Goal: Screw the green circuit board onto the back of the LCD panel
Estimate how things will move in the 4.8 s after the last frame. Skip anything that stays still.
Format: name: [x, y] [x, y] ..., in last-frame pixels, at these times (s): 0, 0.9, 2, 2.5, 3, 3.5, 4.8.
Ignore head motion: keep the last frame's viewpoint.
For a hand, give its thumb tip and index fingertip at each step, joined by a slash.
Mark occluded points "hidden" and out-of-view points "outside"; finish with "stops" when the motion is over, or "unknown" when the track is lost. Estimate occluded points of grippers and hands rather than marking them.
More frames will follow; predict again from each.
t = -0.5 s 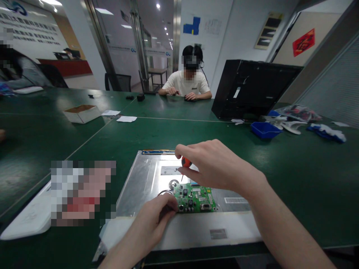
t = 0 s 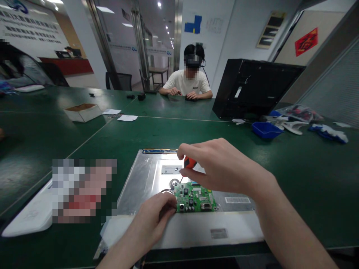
orange-handled screwdriver: [189, 163] [180, 191] [178, 196] [177, 197] [177, 196] [179, 193] [178, 193]
right hand: [185, 170]/[184, 163] [177, 197]/[182, 197] [177, 200]/[180, 200] [177, 200]/[179, 199] [177, 199]/[179, 197] [173, 197]/[179, 193] [176, 195]/[178, 193]

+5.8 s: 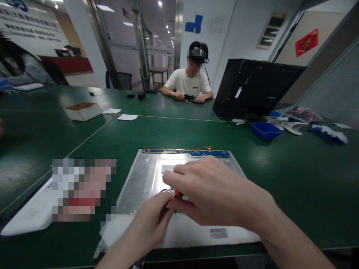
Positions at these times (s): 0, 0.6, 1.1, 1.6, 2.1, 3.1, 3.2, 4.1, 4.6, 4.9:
orange-handled screwdriver: [178, 194] [177, 195] [177, 197] [176, 199] [176, 198] [177, 195] [179, 197] [173, 203] [175, 195] [178, 192]
right hand: [176, 199]/[178, 195] [177, 200]/[179, 198] [177, 199]/[180, 196] [177, 201]/[178, 199] [175, 199]/[177, 196] [179, 200]/[178, 198] [177, 200]/[180, 198] [182, 210]/[176, 205] [177, 200]/[176, 197] [173, 197]/[178, 193]

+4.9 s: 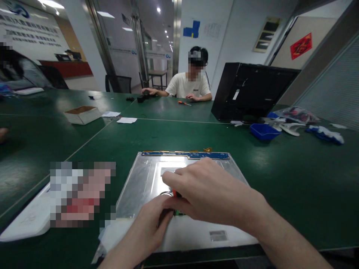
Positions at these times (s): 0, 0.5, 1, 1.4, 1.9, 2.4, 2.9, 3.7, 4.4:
right hand: [171, 199]/[177, 195] [171, 196]/[175, 192] [174, 200]/[173, 197] [176, 203]/[171, 198] [178, 203]/[172, 197] [175, 201]/[174, 196] [170, 201]/[175, 194] [177, 202]/[175, 199] [178, 200]/[173, 195]

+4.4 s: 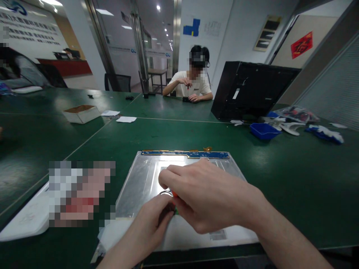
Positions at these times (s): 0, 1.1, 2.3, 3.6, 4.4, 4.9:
orange-handled screwdriver: [174, 194] [173, 196] [176, 195] [170, 206] [176, 195] hidden
right hand: [178, 199]/[172, 195] [176, 203]/[174, 197] [166, 199]/[175, 193] [175, 212]/[169, 204] [170, 198]/[177, 193] [181, 219]/[170, 214]

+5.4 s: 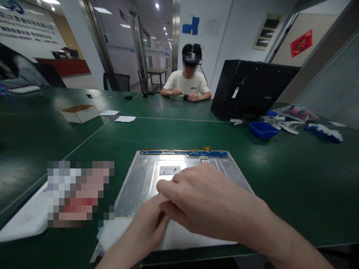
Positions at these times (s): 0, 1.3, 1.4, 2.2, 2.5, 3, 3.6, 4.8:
left hand: [167, 214]/[166, 225] [168, 212]/[174, 215] [168, 212]/[176, 213] [167, 215]/[172, 222] [168, 212]/[178, 210] [168, 213]/[175, 215] stops
right hand: [168, 202]/[173, 202] [174, 202]/[173, 195] [169, 200]/[176, 193] [175, 205]/[175, 201] [168, 213]/[171, 201] [169, 206]/[174, 196] [169, 208]/[173, 195] [167, 204]/[174, 195]

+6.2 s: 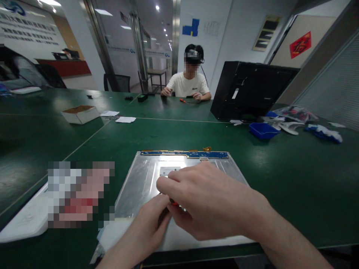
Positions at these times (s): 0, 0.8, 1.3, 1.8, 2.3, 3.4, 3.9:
orange-handled screwdriver: [174, 204] [174, 200] [174, 195] [173, 197] [171, 200] [174, 198] [172, 201]
right hand: [176, 207]/[172, 201] [169, 203]/[175, 199] [170, 197]/[175, 195] [172, 199]/[173, 195] [175, 205]/[170, 198] [171, 200]/[173, 195] [175, 204]/[171, 201]

